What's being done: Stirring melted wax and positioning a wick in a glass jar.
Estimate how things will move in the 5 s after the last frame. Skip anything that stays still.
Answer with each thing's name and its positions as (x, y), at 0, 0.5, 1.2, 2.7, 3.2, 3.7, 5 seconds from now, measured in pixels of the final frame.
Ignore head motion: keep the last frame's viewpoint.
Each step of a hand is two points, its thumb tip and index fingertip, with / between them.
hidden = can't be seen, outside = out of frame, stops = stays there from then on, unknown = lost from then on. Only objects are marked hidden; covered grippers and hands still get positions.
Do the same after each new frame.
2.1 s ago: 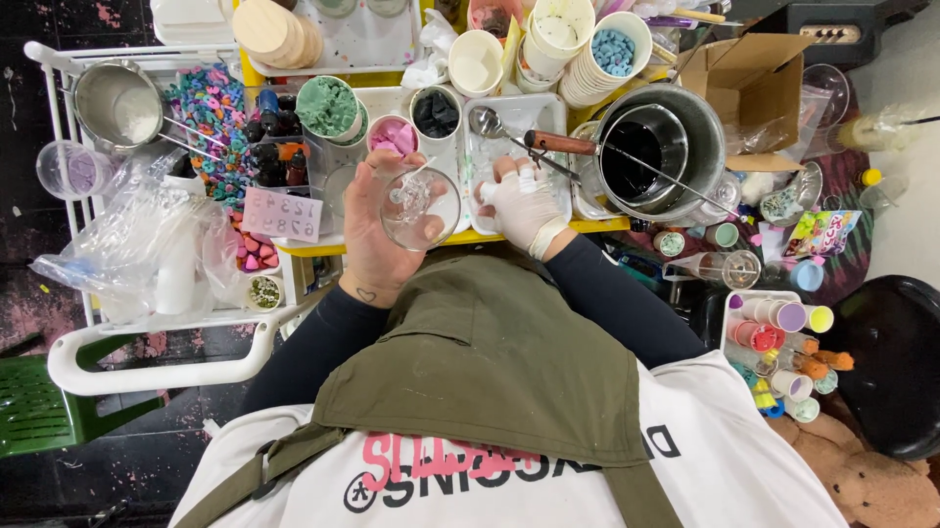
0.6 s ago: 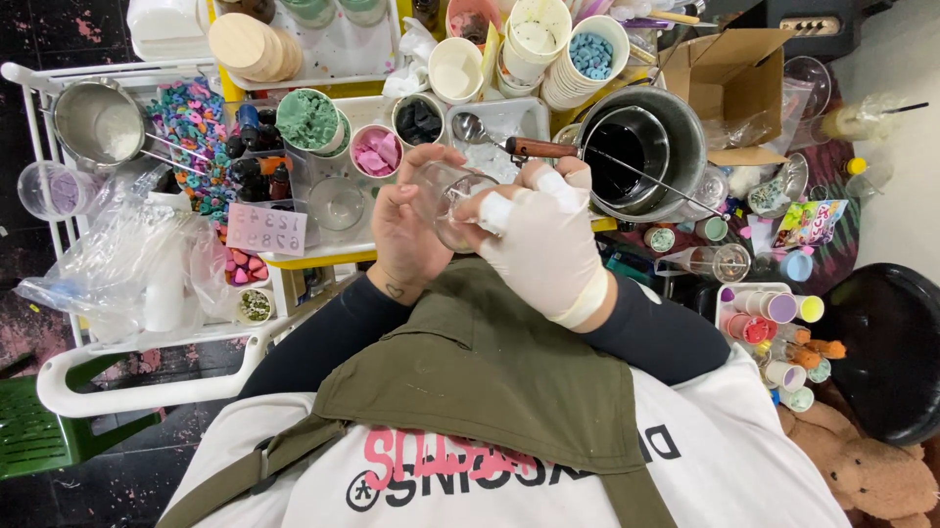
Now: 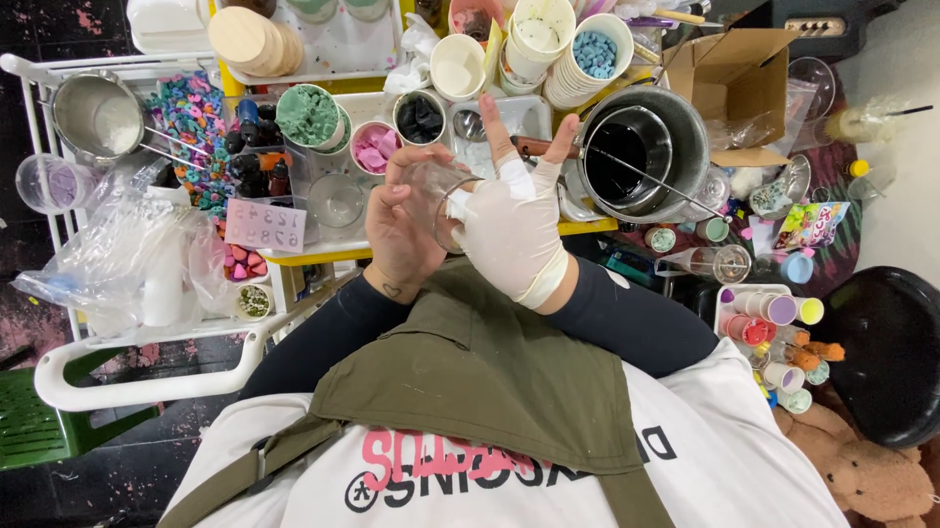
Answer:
clear glass jar with wick: (439, 204) (448, 211) (449, 212) (462, 225) (464, 235) (463, 236) (450, 226)
left hand: (402, 189)/(428, 158) (403, 191)/(429, 160) (403, 188)/(433, 161) (431, 176)/(471, 187) (442, 183)/(476, 193) (440, 184)/(474, 195) (409, 182)/(446, 188)
right hand: (458, 204)/(468, 215) (482, 247)/(460, 216) (434, 309)/(453, 214) (476, 277)/(478, 238) (480, 293)/(469, 240) (468, 293)/(474, 255) (447, 307)/(463, 237)

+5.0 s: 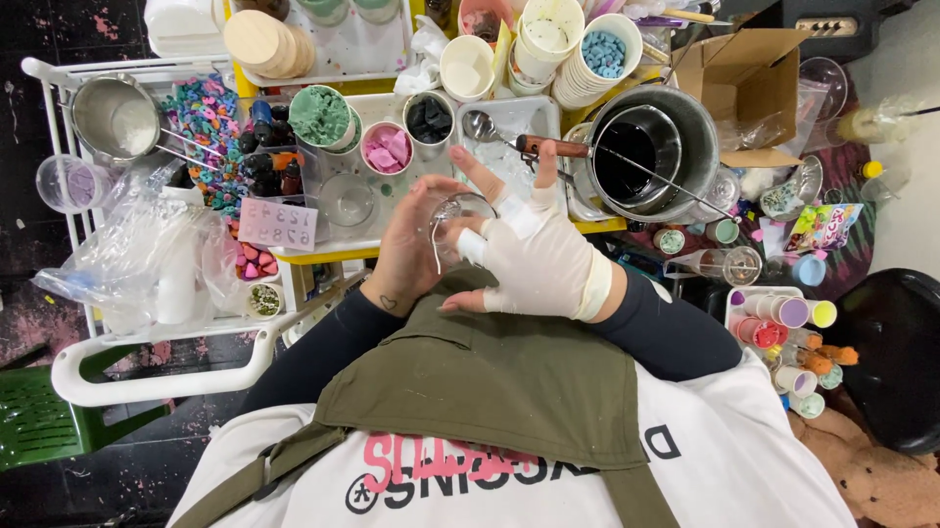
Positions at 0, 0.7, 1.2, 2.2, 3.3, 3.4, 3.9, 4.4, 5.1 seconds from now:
clear glass jar with wick: (455, 227) (463, 230) (464, 232) (443, 217) stops
left hand: (415, 183)/(452, 189) (425, 182)/(456, 186) (424, 184)/(456, 188) (395, 185)/(429, 178) stops
right hand: (452, 308)/(468, 238) (456, 292)/(467, 227) (460, 286)/(476, 237) (498, 217)/(493, 202) (508, 202)/(509, 189) (506, 203)/(508, 192) (492, 225)/(483, 200) (495, 212)/(494, 206) (500, 226)/(502, 211)

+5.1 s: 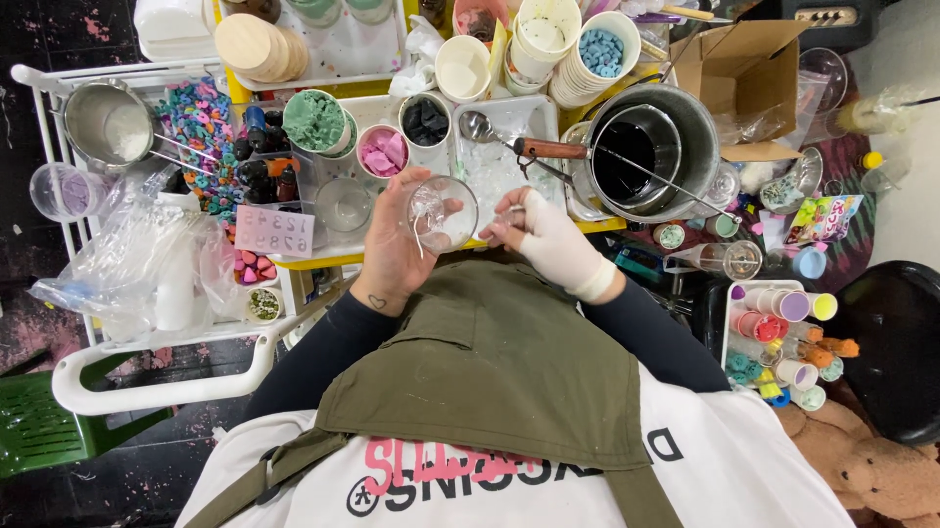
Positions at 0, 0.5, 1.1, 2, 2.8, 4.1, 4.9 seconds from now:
clear glass jar with wick: (439, 214) (453, 232) (449, 234) (443, 239) (442, 243) (455, 241) (453, 242)
left hand: (389, 180)/(423, 174) (409, 188)/(445, 187) (409, 188)/(444, 187) (394, 198)/(430, 192) (399, 198)/(431, 196) (413, 192)/(450, 194) (425, 196)/(457, 197)
right hand: (498, 226)/(499, 211) (466, 260)/(463, 235) (442, 244)/(453, 233) (439, 330)/(438, 260) (428, 319)/(428, 257) (447, 302)/(453, 244) (447, 313)/(448, 260)

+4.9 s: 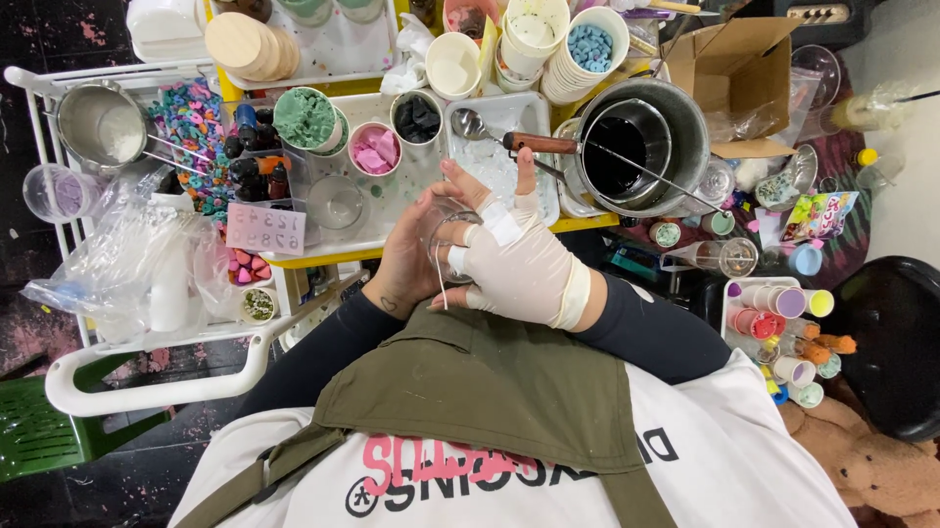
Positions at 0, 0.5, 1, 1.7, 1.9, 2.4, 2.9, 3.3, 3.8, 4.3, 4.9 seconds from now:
clear glass jar with wick: (452, 239) (452, 235) (459, 226) (499, 243) (503, 245) (495, 254) (491, 258) (490, 262) (481, 262) (473, 260) (481, 251)
left hand: (424, 193)/(456, 194) (425, 190)/(459, 191) (431, 176)/(468, 184) (473, 198)/(514, 218) (477, 198)/(516, 217) (478, 203)/(514, 219) (462, 203)/(508, 219) (451, 223)/(507, 227) (437, 237)/(501, 215) (434, 192)/(493, 192) (440, 187)/(502, 213)
right hand: (447, 310)/(447, 257) (448, 302)/(453, 252) (506, 239)/(525, 201) (486, 208)/(479, 202) (502, 203)/(501, 201) (515, 187)/(520, 170) (466, 242)/(447, 205) (485, 203)/(447, 191) (497, 214)/(474, 181) (463, 270)/(447, 258) (485, 319)/(476, 226)

